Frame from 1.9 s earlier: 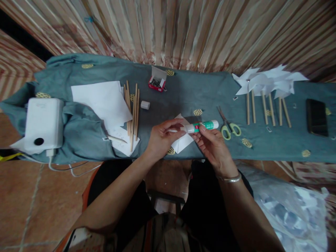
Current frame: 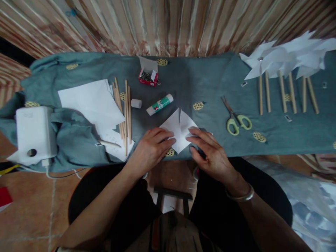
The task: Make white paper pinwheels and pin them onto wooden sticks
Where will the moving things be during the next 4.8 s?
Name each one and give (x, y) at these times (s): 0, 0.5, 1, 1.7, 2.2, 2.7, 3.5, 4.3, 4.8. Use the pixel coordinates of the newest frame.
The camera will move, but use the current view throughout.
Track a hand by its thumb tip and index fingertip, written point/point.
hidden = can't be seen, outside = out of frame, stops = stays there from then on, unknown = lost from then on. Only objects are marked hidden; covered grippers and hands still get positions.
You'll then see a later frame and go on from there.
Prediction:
left hand: (172, 147)/(176, 142) (176, 151)/(179, 149) (174, 150)/(178, 150) (173, 145)/(175, 146) (174, 145)/(174, 147) (174, 144)/(174, 147) (175, 144)/(173, 150) (175, 147)/(179, 144) (171, 146)/(178, 142)
right hand: (192, 148)/(184, 140) (191, 152)/(188, 145) (190, 154)/(187, 151) (190, 154)/(183, 143) (188, 155)/(179, 143) (187, 155)/(179, 144) (185, 153)/(179, 141) (184, 150)/(177, 140) (191, 144)/(183, 136)

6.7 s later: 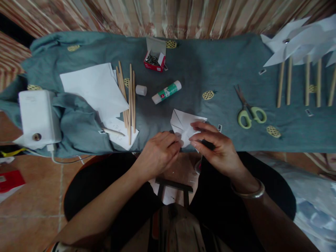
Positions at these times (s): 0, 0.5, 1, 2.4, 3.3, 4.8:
left hand: (180, 148)/(181, 147) (183, 149)/(188, 144) (183, 147)/(186, 144) (185, 147)/(185, 146) (187, 148)/(186, 142) (182, 147)/(180, 146)
right hand: (193, 143)/(190, 142) (190, 137)/(189, 138) (189, 136)/(188, 137) (191, 141)/(181, 134) (204, 137)/(197, 130) (189, 135)/(187, 135)

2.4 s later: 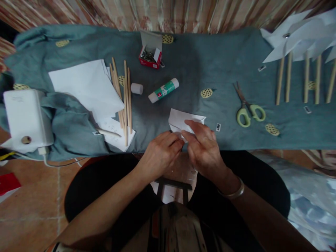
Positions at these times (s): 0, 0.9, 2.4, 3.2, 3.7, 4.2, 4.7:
right hand: (190, 141)/(179, 134) (203, 137)/(196, 129) (188, 135)/(186, 135) (185, 133)/(182, 132) (186, 134)/(180, 130) (186, 136)/(177, 134) (191, 138)/(179, 132)

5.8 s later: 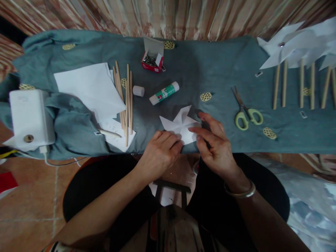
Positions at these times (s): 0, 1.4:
right hand: (198, 138)/(187, 131) (196, 141)/(194, 141)

